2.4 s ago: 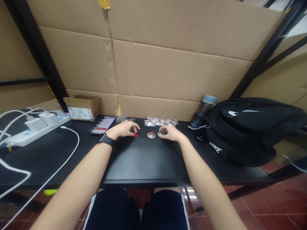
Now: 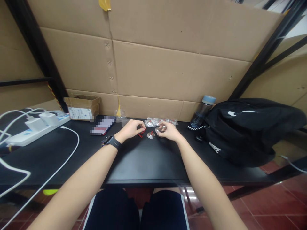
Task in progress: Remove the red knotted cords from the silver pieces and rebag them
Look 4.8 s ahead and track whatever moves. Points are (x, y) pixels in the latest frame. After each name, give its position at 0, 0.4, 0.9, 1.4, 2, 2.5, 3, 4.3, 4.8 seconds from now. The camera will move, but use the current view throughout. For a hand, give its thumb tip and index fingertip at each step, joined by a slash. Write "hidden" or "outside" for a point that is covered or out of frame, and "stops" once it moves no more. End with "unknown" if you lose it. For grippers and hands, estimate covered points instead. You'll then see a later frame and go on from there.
silver disc with red knot: (151, 135) (151, 135) (151, 135) (151, 135) (151, 135) (151, 135) (151, 135) (154, 141) (154, 141)
round silver disc: (159, 130) (152, 126) (151, 125) (151, 126) (150, 126) (150, 126) (148, 126) (150, 135) (148, 134)
red knotted cord: (143, 130) (148, 127) (149, 127) (149, 127) (150, 128) (152, 128) (151, 128) (151, 134) (147, 133)
left hand: (144, 129)/(145, 130) (149, 129)/(149, 124) (151, 128)/(150, 122) (149, 128)/(150, 123) (150, 128)/(150, 124) (150, 126)/(149, 121) (152, 129)/(149, 122) (148, 134)/(153, 134) (147, 133)/(148, 133)
right hand: (158, 134)/(158, 127) (152, 133)/(153, 123) (151, 132)/(154, 123) (151, 132)/(153, 124) (151, 131)/(153, 125) (152, 127)/(151, 127) (152, 127)/(152, 129) (158, 138)/(158, 139) (156, 140)/(155, 140)

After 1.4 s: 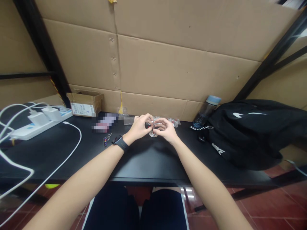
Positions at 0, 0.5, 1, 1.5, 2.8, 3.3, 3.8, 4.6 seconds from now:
silver disc with red knot: (153, 134) (153, 134) (153, 134) (153, 134) (157, 140) (156, 140) (157, 139) (157, 126)
round silver disc: (154, 125) (154, 125) (154, 124) (151, 124) (153, 134) (150, 133) (151, 133) (152, 123)
red knotted cord: (153, 126) (153, 126) (155, 127) (154, 126) (153, 133) (150, 132) hidden hidden
left hand: (152, 127)/(153, 122) (153, 127)/(153, 122) (153, 125)/(152, 120) (155, 128)/(153, 120) (150, 132)/(156, 133) (150, 131)/(150, 132) (151, 130)/(152, 130) (151, 124)/(151, 125)
right hand: (154, 131)/(156, 122) (154, 130)/(156, 124) (155, 126)/(154, 126) (155, 126)/(155, 128) (161, 137)/(161, 138) (158, 139)/(157, 139) (158, 138)/(157, 139) (159, 125)/(158, 127)

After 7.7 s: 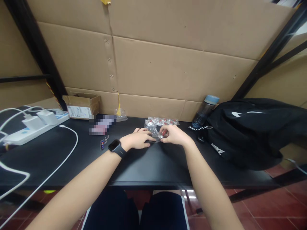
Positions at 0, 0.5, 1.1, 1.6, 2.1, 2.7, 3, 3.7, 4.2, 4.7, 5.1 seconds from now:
silver disc with red knot: (164, 133) (163, 135) (160, 134) (158, 135) (157, 134) (156, 133) (155, 132) stops
round silver disc: (164, 133) (163, 135) (160, 134) (158, 135) (157, 134) (156, 133) (155, 132) stops
left hand: (149, 145)/(156, 143) (143, 141)/(155, 142) (142, 141)/(155, 143) (142, 141)/(155, 144) (142, 141)/(155, 144) (142, 140)/(155, 144) (142, 141)/(155, 144) (145, 142)/(151, 145) (145, 136)/(148, 132) (147, 136)/(149, 135) (147, 136)/(148, 136)
right hand: (163, 141)/(160, 134) (163, 143)/(161, 138) (157, 141)/(157, 132) (158, 141)/(154, 136) (158, 139)/(154, 135) (157, 136)/(155, 131) (156, 135)/(155, 131) (153, 138)/(153, 131) (160, 138)/(156, 134) stops

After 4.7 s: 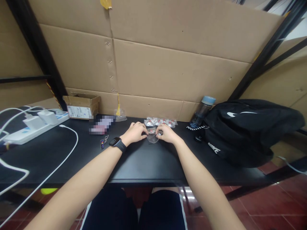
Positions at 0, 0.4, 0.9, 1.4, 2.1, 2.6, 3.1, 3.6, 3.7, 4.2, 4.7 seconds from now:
small clear plastic bag: (152, 135) (152, 134) (151, 131) (151, 129) (152, 131) (152, 133) (151, 129) (150, 126) (150, 126) (151, 129) (151, 130)
left hand: (146, 136)/(148, 135) (146, 135)/(147, 136) (144, 134)/(144, 135) (145, 130)/(143, 132) (147, 132)/(152, 131) (149, 136)/(151, 127) (147, 133)/(150, 123) (145, 130)/(146, 122) (145, 130)/(146, 122) (146, 131)/(146, 131) (147, 133)/(148, 134)

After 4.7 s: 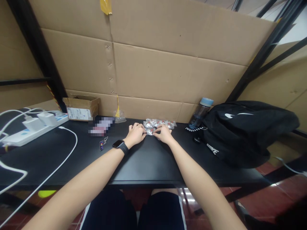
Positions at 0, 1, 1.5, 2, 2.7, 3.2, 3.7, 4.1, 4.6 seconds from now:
round silver disc: hidden hidden (162, 135) (162, 134) (160, 131) (154, 127) (152, 127) stops
red knotted cord: hidden (140, 133) (140, 133) (143, 135) (146, 134) (149, 128) stops
left hand: (146, 134)/(147, 135) (140, 127)/(143, 126) (142, 132)/(139, 133) (144, 134)/(143, 135) (145, 132)/(145, 135) (147, 127)/(148, 127) stops
right hand: (153, 134)/(154, 133) (152, 135)/(151, 132) (161, 140)/(157, 134) (160, 140)/(157, 134) (159, 138)/(157, 132) (154, 130)/(155, 124) (152, 131)/(154, 124) stops

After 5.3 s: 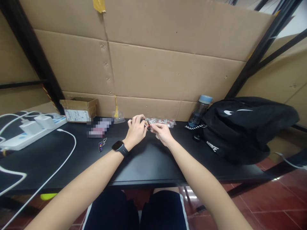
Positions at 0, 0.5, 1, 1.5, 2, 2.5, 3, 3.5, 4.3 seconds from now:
round silver disc: (147, 125) (148, 125) (149, 128) (148, 133) (148, 136) stops
red knotted cord: (150, 127) (150, 127) (151, 128) (150, 132) (150, 134) stops
left hand: (146, 126)/(147, 126) (148, 127)/(148, 127) (152, 132)/(151, 126) (150, 138)/(149, 131) (149, 140)/(149, 134) (136, 137)/(139, 135) (137, 135)/(137, 136) (137, 134)/(137, 137) (140, 130)/(140, 131)
right hand: (151, 126)/(150, 125) (151, 127)/(154, 124) (152, 128)/(156, 123) (152, 129)/(153, 126) (152, 133)/(149, 129) (157, 139)/(154, 133) (158, 139)/(157, 133) (158, 139)/(157, 133) (161, 140)/(156, 134)

